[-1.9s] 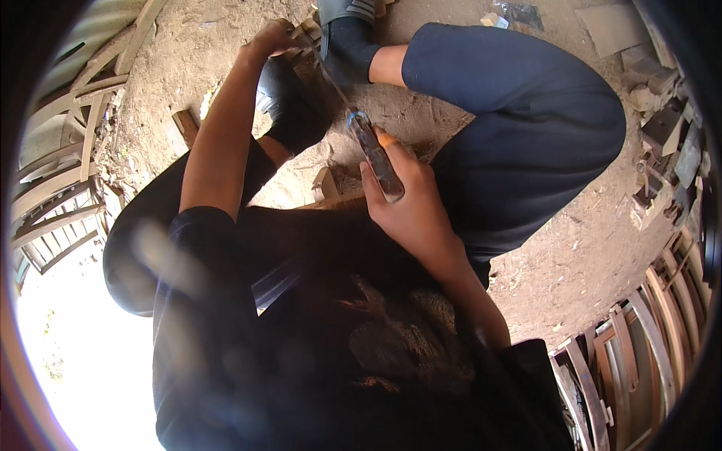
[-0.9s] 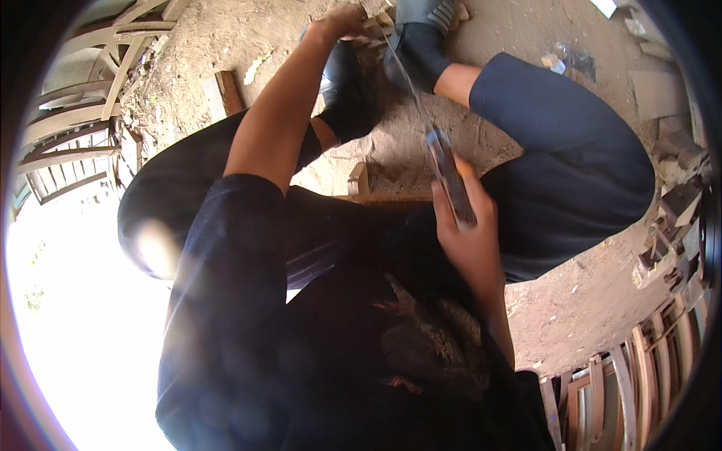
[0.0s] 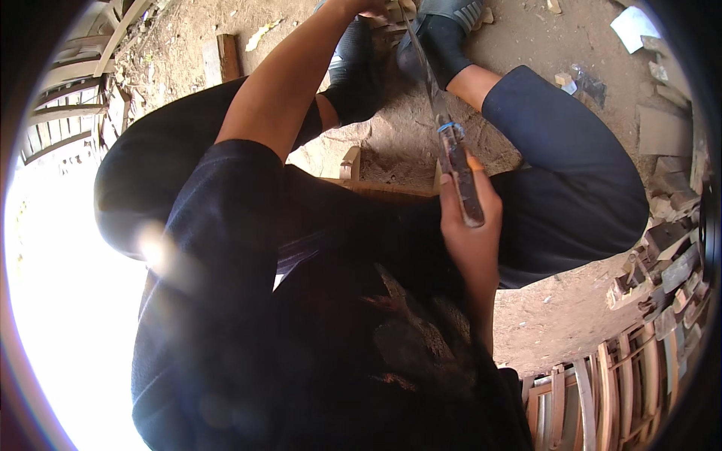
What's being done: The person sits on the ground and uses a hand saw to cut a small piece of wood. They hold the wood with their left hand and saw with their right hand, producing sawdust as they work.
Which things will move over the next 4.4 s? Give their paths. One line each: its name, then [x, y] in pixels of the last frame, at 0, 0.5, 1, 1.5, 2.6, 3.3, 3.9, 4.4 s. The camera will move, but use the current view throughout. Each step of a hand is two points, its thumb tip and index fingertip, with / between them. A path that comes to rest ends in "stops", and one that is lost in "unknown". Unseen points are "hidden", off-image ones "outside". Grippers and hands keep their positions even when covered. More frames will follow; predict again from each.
hand saw with blue tie: [442, 113] [447, 171] [488, 162] [505, 118] [465, 136] [459, 167] [461, 181] [461, 179]
small wood block: [397, 10] [403, 14] [413, 15] [411, 12] [407, 22] [412, 20] [396, 18] [395, 19]
left hand: [386, 21]/[378, 12] [384, 23]/[379, 13] [396, 22]/[391, 14] [395, 29]/outside [394, 31]/[392, 14] [392, 26]/[392, 15] [387, 32]/[383, 17] [388, 34]/[383, 14]
right hand: [446, 196]/[455, 167] [457, 247]/[470, 210] [519, 270]/[528, 233] [539, 224]/[547, 183] [488, 222]/[496, 189] [471, 253]/[489, 216] [466, 263]/[486, 226] [459, 255]/[481, 217]

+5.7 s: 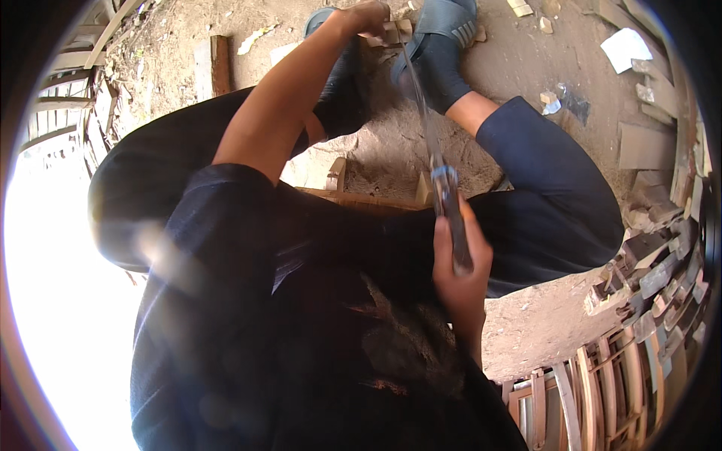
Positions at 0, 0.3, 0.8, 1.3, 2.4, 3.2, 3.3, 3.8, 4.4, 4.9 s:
hand saw with blue tie: [435, 153] [417, 150] [440, 154] [444, 190] [441, 148] [429, 171] [430, 174] [438, 148] [423, 144] [435, 142]
small wood block: [396, 30] [369, 18] [386, 23] [377, 26] [387, 19] [389, 24] [387, 22] [405, 18] [392, 22] [393, 25]
left hand: [382, 39]/[374, 27] [373, 36]/[367, 26] [375, 34]/[370, 21] [374, 30]/[362, 16] [386, 27]/[376, 16] [378, 29]/[372, 20] [371, 27]/[369, 19] [385, 27]/[382, 19] [377, 27]/[374, 19] [377, 26]/[375, 19]
right hand: [443, 232]/[451, 203] [434, 216]/[446, 184] [435, 218]/[454, 183] [435, 228]/[454, 195] [437, 214]/[452, 183] [428, 227]/[443, 196] [430, 238]/[446, 207] [438, 219]/[453, 189] [427, 215]/[440, 184] [439, 212]/[453, 180]

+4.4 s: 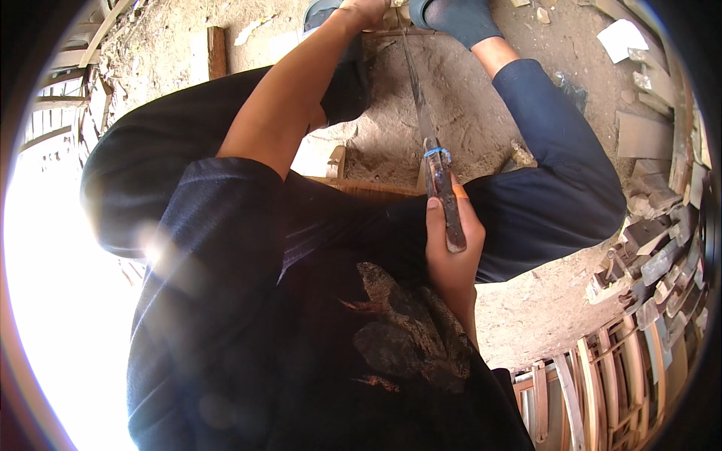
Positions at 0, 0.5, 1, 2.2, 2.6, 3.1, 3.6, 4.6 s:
hand saw with blue tie: [429, 131] [440, 129] [465, 155] [459, 150] [470, 152] [467, 150] [460, 156] [441, 123]
left hand: [378, 20]/[374, 12] [377, 20]/[375, 12] [392, 12]/[367, 10] [388, 30]/[377, 13] [378, 28]/[375, 16] stops
right hand: [434, 202]/[446, 171] [446, 199]/[459, 167] [465, 234]/[480, 197] [473, 228]/[485, 195] [486, 230]/[495, 200] [482, 227]/[491, 195] [474, 232]/[483, 202] [450, 198]/[463, 166]

